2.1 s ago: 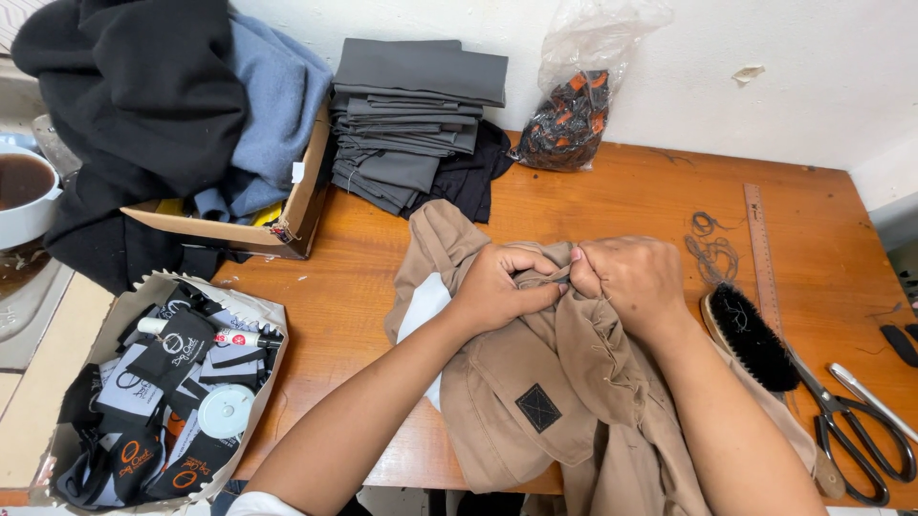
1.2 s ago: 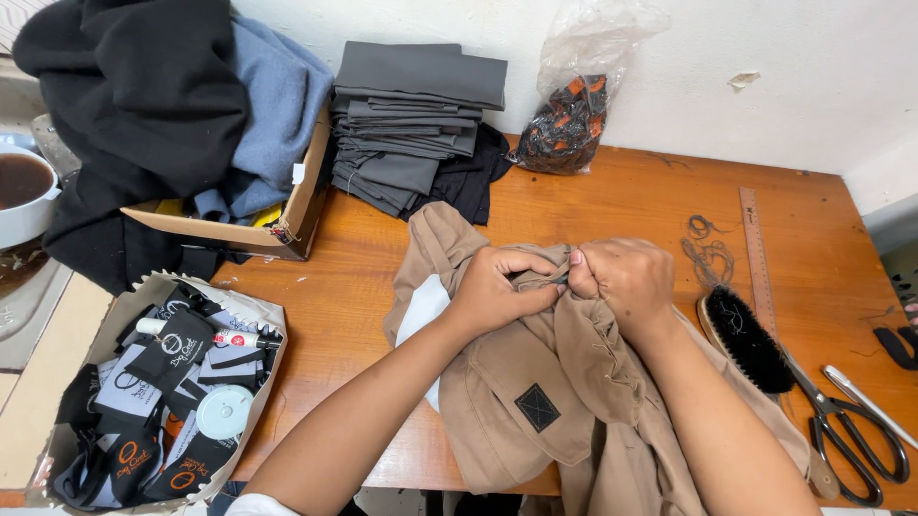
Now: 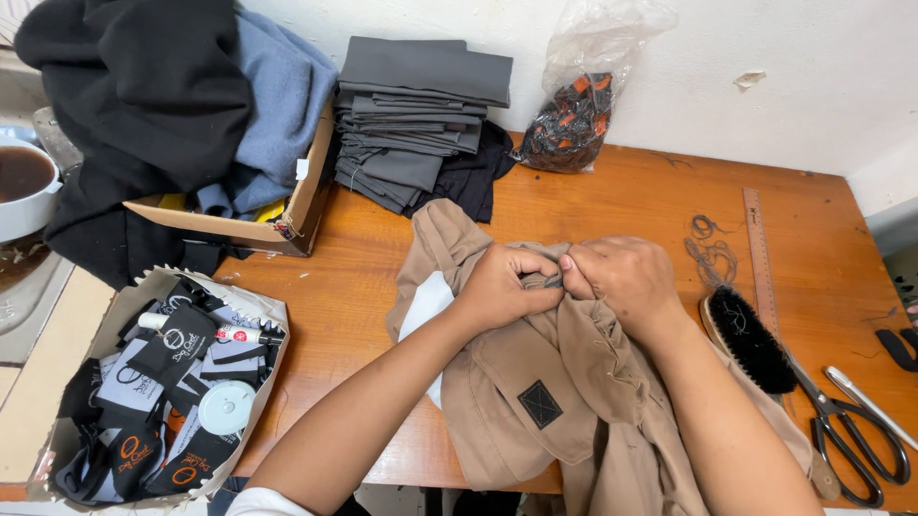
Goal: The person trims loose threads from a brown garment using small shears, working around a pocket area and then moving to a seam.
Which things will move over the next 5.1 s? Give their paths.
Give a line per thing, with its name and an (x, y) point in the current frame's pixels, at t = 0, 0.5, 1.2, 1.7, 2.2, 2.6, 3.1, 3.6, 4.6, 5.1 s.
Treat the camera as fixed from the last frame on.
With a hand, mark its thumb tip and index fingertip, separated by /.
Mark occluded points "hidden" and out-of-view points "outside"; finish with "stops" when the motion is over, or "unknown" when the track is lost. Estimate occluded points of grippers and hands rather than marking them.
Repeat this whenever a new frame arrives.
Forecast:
brown cargo pants: (568, 380) (569, 379) (587, 368) (583, 368) (592, 364) (589, 365) (578, 371) (574, 374) stops
small black thread snips: (559, 280) (587, 255) (662, 239) (638, 286) (642, 274) (664, 276) (634, 296) (623, 300) (606, 289) (595, 298)
left hand: (565, 297)/(563, 288) (571, 291)/(574, 277) (549, 279)/(553, 260) (495, 246)/(505, 222) (559, 292)/(568, 272) (551, 294)/(559, 231) (583, 297)/(586, 280) (542, 275)/(549, 257) (564, 295)/(568, 267) (553, 297)/(563, 273)
right hand: (565, 254)/(591, 280) (601, 243)/(609, 279) (627, 226)/(624, 231) (599, 296)/(594, 247) (601, 300)/(599, 270) (611, 306)/(617, 290) (580, 279)/(578, 277) (584, 289)/(567, 281) (570, 282)/(571, 276) (578, 292)/(572, 285)

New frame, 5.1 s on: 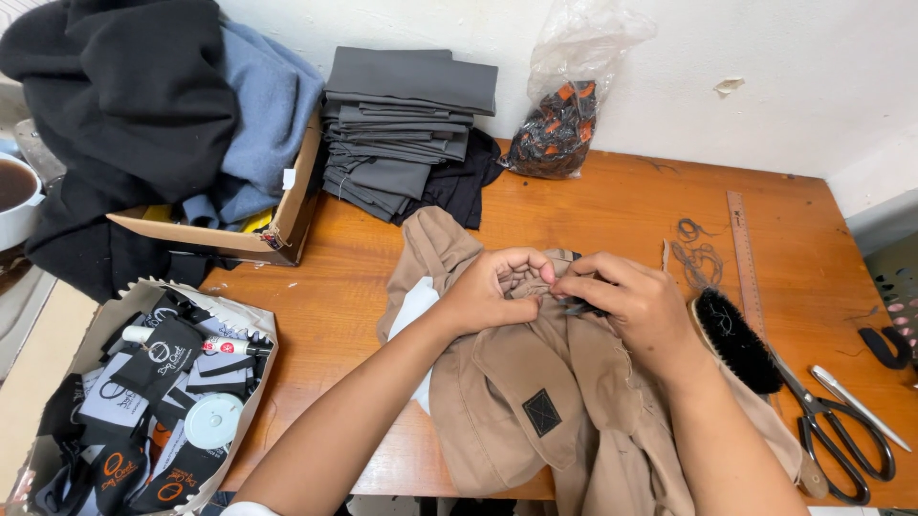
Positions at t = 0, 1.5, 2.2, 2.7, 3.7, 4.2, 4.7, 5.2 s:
small black thread snips: (585, 304) (631, 299) (599, 309) (600, 290) (580, 286) (573, 288) stops
left hand: (544, 303)/(553, 279) (556, 295)/(559, 279) (561, 310)/(563, 291) (574, 316)/(581, 292) (563, 305)/(567, 297) stops
right hand: (568, 298)/(562, 291) (584, 302)/(586, 290) (569, 295)/(568, 294) (574, 293)/(576, 287) (591, 261)/(623, 304) (586, 261)/(615, 303) stops

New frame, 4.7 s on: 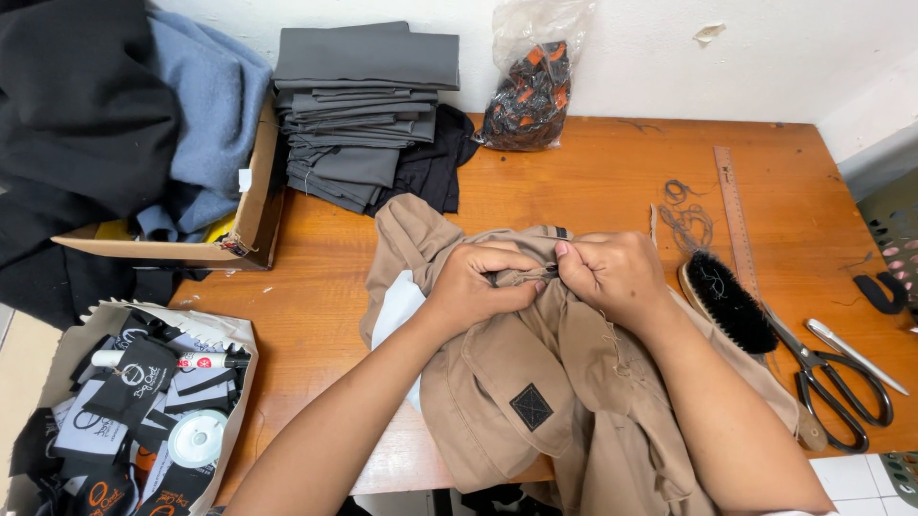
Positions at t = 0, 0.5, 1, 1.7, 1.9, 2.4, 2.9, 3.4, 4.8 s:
brown cargo pants: (554, 370) (553, 370) (549, 365) (546, 365) (546, 365) (547, 363) (553, 360) (557, 369) (581, 380)
small black thread snips: (552, 269) (550, 271) (544, 273) (538, 273) (537, 274) (535, 276) (619, 229) (585, 281) (657, 362)
left hand: (540, 287)/(547, 274) (540, 289)/(546, 276) (541, 290)/(544, 277) (540, 289)/(540, 283) (544, 288)/(543, 285) (542, 290)/(541, 287) (540, 291)/(542, 277) (538, 298)/(530, 262) (477, 288)/(457, 253)
right hand: (564, 241)/(598, 281) (563, 241)/(594, 281) (553, 245)/(588, 281) (549, 244)/(584, 280) (548, 246)/(582, 279) (547, 245)/(580, 279) (636, 190)/(603, 239) (534, 284)/(532, 277) (600, 413)/(614, 404)

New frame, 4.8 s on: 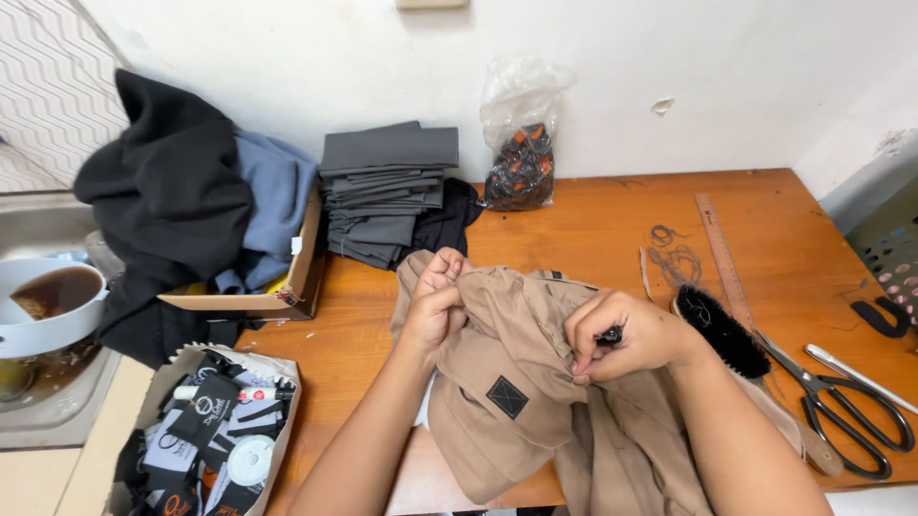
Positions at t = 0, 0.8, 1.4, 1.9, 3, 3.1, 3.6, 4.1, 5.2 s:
brown cargo pants: (559, 365) (582, 489) (575, 472) (595, 486) (592, 475) (589, 473) (590, 479) (588, 487) (596, 512)
small black thread snips: (610, 337) (605, 513) outside outside outside outside outside outside outside
left hand: (472, 301)/(453, 272) (516, 493)/(476, 410) (470, 481)/(466, 469) (431, 435)/(450, 432) outside outside outside outside/(529, 509) outside
right hand: (568, 383)/(580, 375) (543, 496)/(546, 489) (602, 507)/outside outside/(564, 514) outside outside outside outside outside

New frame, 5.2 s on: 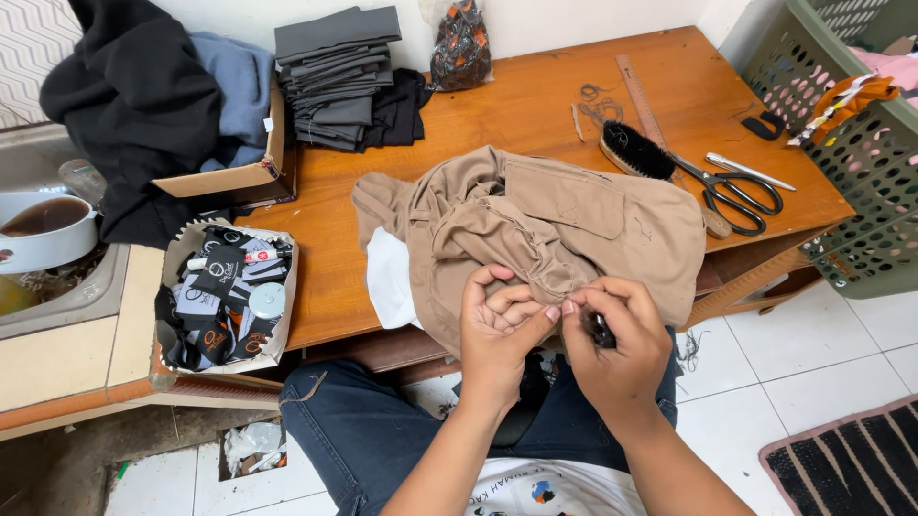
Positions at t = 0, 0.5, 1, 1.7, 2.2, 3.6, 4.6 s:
small black thread snips: (601, 330) (608, 301) (608, 326) (611, 339) (609, 339) (601, 346) (594, 341)
left hand: (558, 309)/(511, 275) (555, 318)/(523, 296) (548, 318)/(532, 311) (537, 320)/(524, 315) (541, 324)/(529, 320) (559, 329)/(535, 321) (556, 326)/(536, 326)
right hand: (576, 293)/(573, 293) (577, 300)/(579, 303) (556, 303)/(571, 298) (583, 328)/(576, 342) (564, 313)/(568, 307) (585, 311)/(577, 331) (573, 314)/(576, 324)

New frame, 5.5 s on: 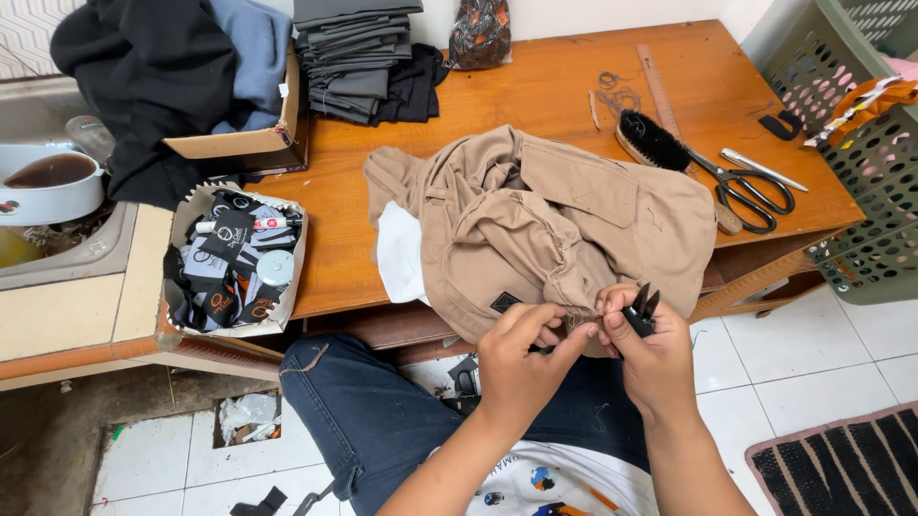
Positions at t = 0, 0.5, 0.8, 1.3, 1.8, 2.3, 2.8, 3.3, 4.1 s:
small black thread snips: (640, 314) (639, 322) (650, 337) (601, 317) (600, 313) (582, 349) (576, 329) (573, 324) (618, 331)
left hand: (585, 322)/(560, 311) (566, 311)/(573, 306) (559, 316)/(562, 316) stops
right hand: (607, 304)/(608, 318) (604, 308)/(604, 325) (637, 334)/(629, 315) (614, 321)/(590, 331) (614, 314)/(593, 330) (592, 330)/(561, 360) (584, 314)/(565, 346) (583, 314)/(572, 350) (571, 316)/(590, 292)

